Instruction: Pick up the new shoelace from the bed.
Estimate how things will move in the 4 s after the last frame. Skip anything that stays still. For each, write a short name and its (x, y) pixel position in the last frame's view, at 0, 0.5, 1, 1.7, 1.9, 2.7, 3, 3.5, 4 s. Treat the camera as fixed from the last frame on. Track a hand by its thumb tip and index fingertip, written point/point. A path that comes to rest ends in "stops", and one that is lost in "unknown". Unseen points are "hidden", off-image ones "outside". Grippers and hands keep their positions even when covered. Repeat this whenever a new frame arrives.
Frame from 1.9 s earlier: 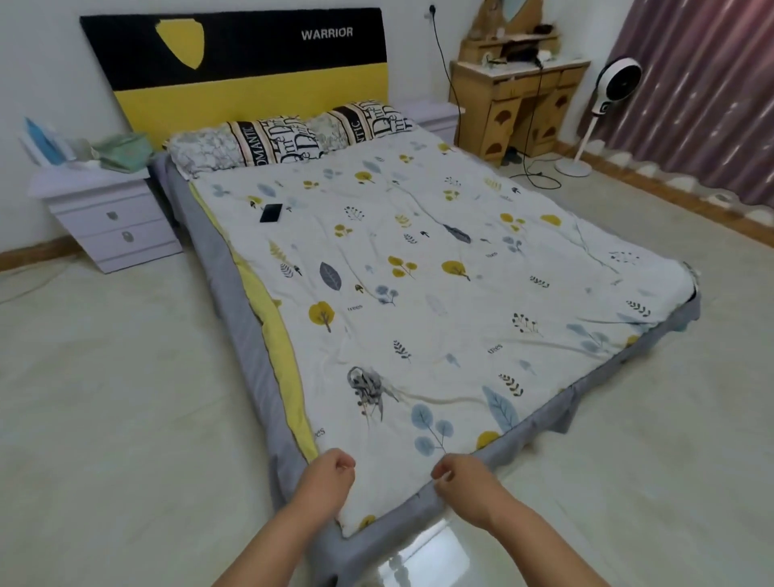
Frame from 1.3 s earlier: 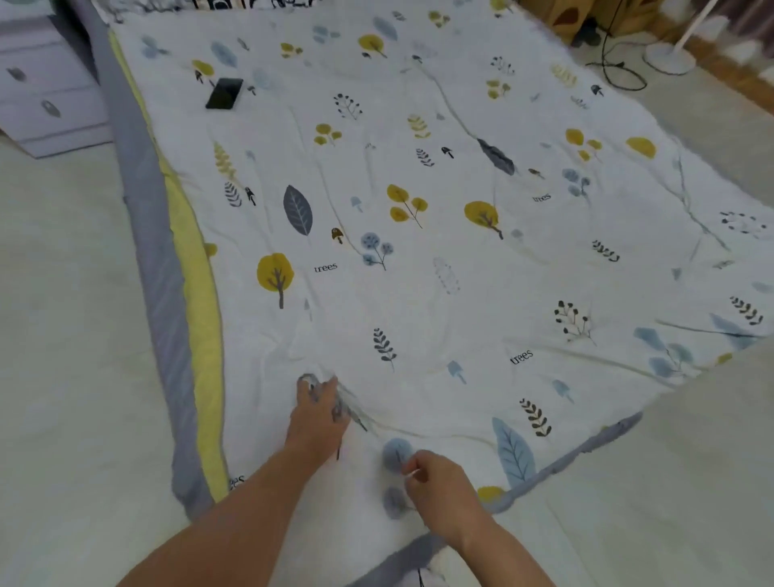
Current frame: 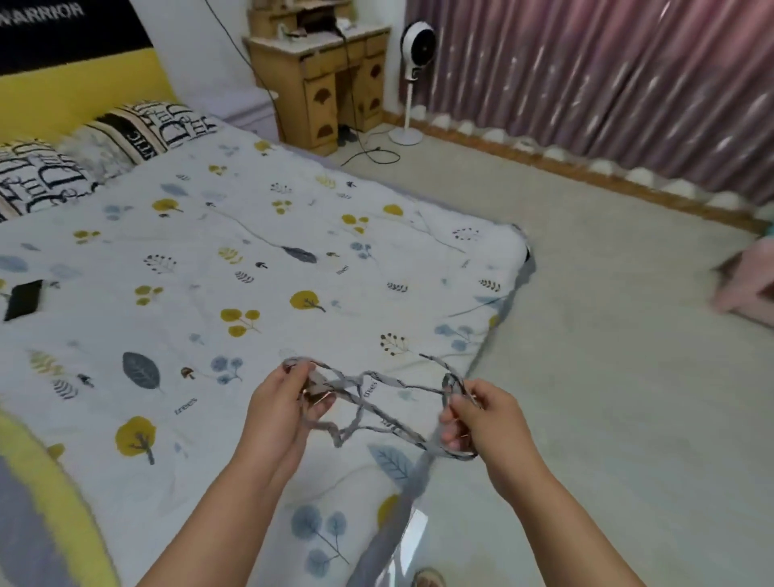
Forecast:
gray patterned shoelace: (357, 399) (559, 334) (750, 335) outside outside outside outside hidden hidden
left hand: (306, 361)/(321, 368) (477, 285)/(490, 296) (670, 249)/(686, 254) outside outside outside unknown
right hand: (452, 398)/(448, 405) (718, 383)/(707, 388) outside outside outside outside outside unknown

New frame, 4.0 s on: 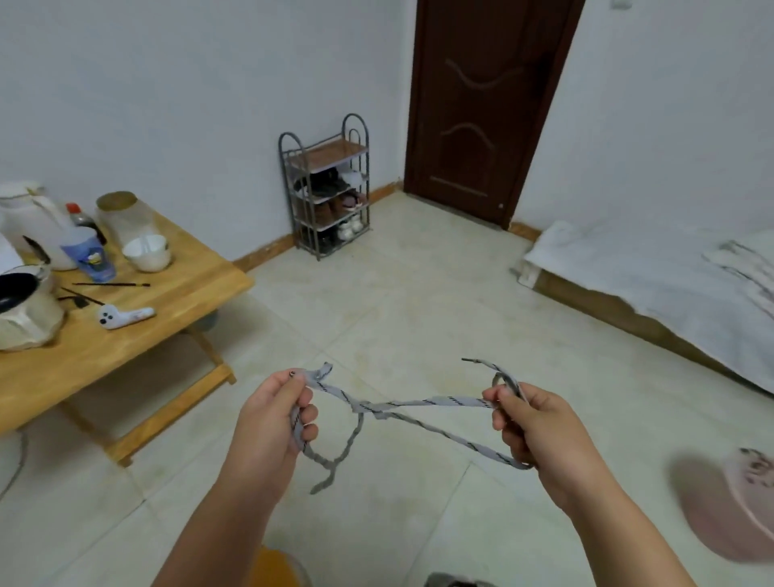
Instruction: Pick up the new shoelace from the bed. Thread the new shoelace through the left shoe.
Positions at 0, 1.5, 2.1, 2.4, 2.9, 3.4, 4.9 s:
gray patterned shoelace: (369, 409) (587, 415) (552, 553) (543, 581) (545, 584) outside (514, 555)
left hand: (300, 376)/(308, 384) (600, 403)/(607, 416) (567, 545)/(566, 551) (552, 566)/(546, 574) (551, 562)/(546, 571) (554, 580)/outside (544, 544)/(536, 544)
right hand: (497, 390)/(480, 402) (625, 456)/(650, 463) outside outside outside outside outside

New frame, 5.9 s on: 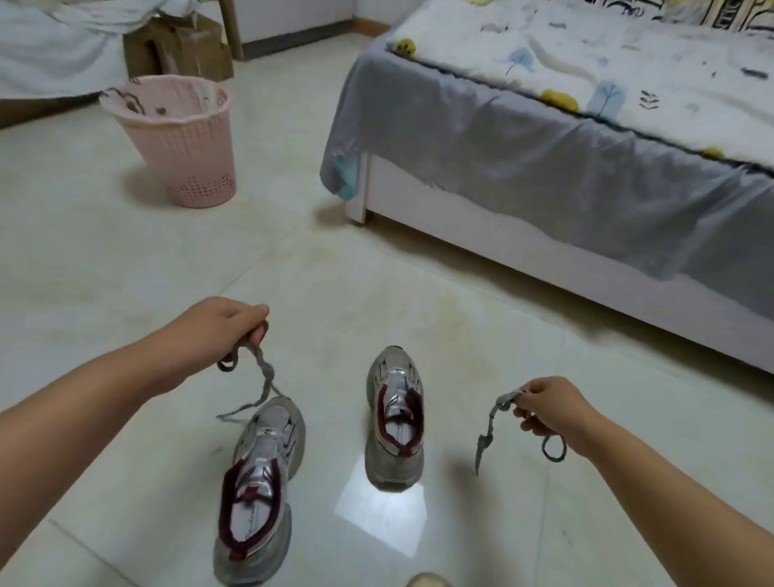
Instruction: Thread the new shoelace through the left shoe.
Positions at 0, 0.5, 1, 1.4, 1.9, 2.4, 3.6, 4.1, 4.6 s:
gray patterned shoelace: (259, 363) (299, 378) (304, 400) (205, 386) (117, 347) (177, 434) (248, 419) (282, 402) (279, 399)
gray patterned shoelace: (505, 409) (470, 442) stops
left hand: (269, 302)/(254, 343) (303, 347)/(305, 369) (318, 366)/(320, 386) (181, 353)/(177, 399) (46, 332)/(51, 332) (239, 431)/(251, 434) (272, 445)/(276, 459) (265, 435)/(267, 438) (273, 431)/(271, 436)
right hand: (516, 400)/(513, 409) (483, 439)/(475, 430) (314, 378)/(303, 369) (309, 383)/(308, 399) (335, 383)/(328, 398) (288, 417)/(287, 416) (295, 433)/(289, 427) (284, 442)/(290, 425) (276, 441)/(280, 441)

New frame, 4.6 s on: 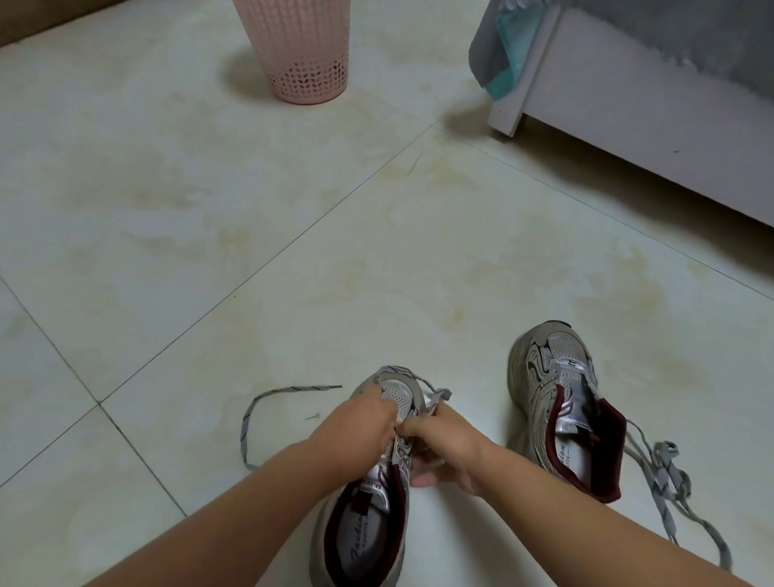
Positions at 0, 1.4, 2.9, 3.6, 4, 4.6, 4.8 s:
gray patterned shoelace: (399, 372) (355, 395) (418, 391) (433, 353) (415, 354) (393, 357) (392, 357)
gray sneaker with maroon lining: (374, 487) (381, 492) (399, 485) stops
left hand: (390, 417)/(386, 421) (354, 450)/(365, 436) (350, 391)/(352, 407) (351, 430)/(341, 445) (360, 420)/(345, 410) (375, 432)/(373, 428) (370, 411)/(377, 411)
right hand: (395, 433)/(396, 429) (433, 412)/(423, 447) (454, 375)/(443, 371) (477, 298)/(466, 322) (447, 325)/(473, 296) (400, 423)/(387, 428) (401, 422)/(387, 429)

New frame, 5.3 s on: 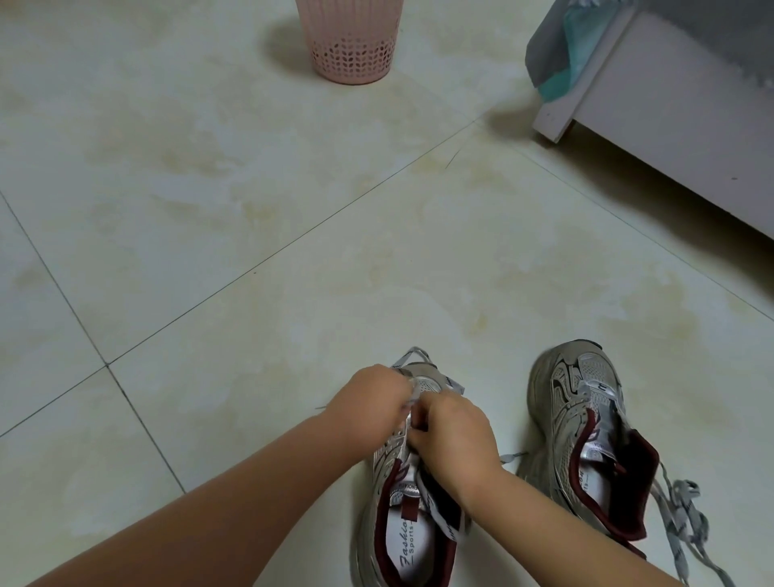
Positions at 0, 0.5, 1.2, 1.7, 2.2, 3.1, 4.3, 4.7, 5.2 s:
gray patterned shoelace: (415, 359) (411, 358) (405, 362) (424, 433) (434, 418) (427, 428) (453, 443) (424, 403) (404, 436)
left hand: (399, 397)/(399, 411) (402, 420)/(378, 417) (414, 489)/(396, 435) (408, 431)/(388, 424) (393, 436)/(384, 423) (380, 421)/(416, 397) (482, 400)/(509, 319) (417, 299)/(415, 330) (409, 168)/(440, 233)
right hand: (415, 422)/(419, 428) (420, 414)/(412, 406) (412, 422)/(390, 412) (434, 404)/(435, 412) (573, 282)/(576, 289) (436, 423)/(463, 409) (476, 376)/(497, 410) (444, 462)/(474, 402) (497, 474)/(483, 485)

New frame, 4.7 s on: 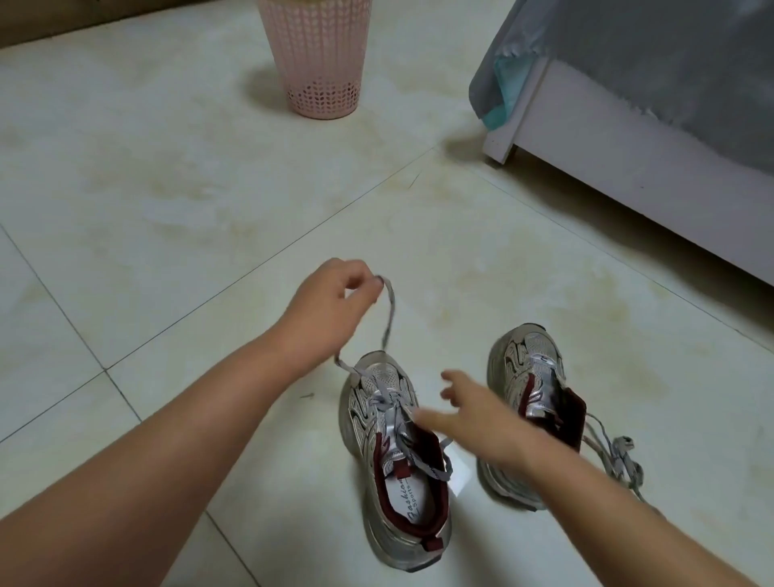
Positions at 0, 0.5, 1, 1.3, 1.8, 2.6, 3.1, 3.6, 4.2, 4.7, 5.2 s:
gray patterned shoelace: (385, 357) (364, 366) (411, 394) (407, 374) (395, 363) (398, 321) (369, 338) (347, 409) (386, 402) (387, 393) (337, 345)
gray sneaker with maroon lining: (397, 460) (397, 460) (397, 460) (397, 460) (397, 460) (397, 460) (397, 460) (397, 460) (371, 453) stops
left hand: (375, 277)/(375, 299) (352, 169)/(373, 208) (377, 258)/(398, 301) (410, 298)/(454, 318) (401, 296)/(435, 318) (405, 138)/(431, 171) (376, 211)/(395, 240) (348, 364)/(352, 387) (373, 399)/(370, 402) (386, 399)/(374, 402) (392, 236)/(399, 276)
right hand: (407, 413)/(434, 371) (445, 409)/(433, 416) (449, 297)/(440, 324) (411, 309)/(397, 317) (381, 356)/(385, 381) (393, 396)/(396, 388) (386, 374)/(378, 377) (386, 372)/(385, 376) (383, 416)/(398, 404) (399, 407)/(401, 407) (389, 407)/(401, 401)

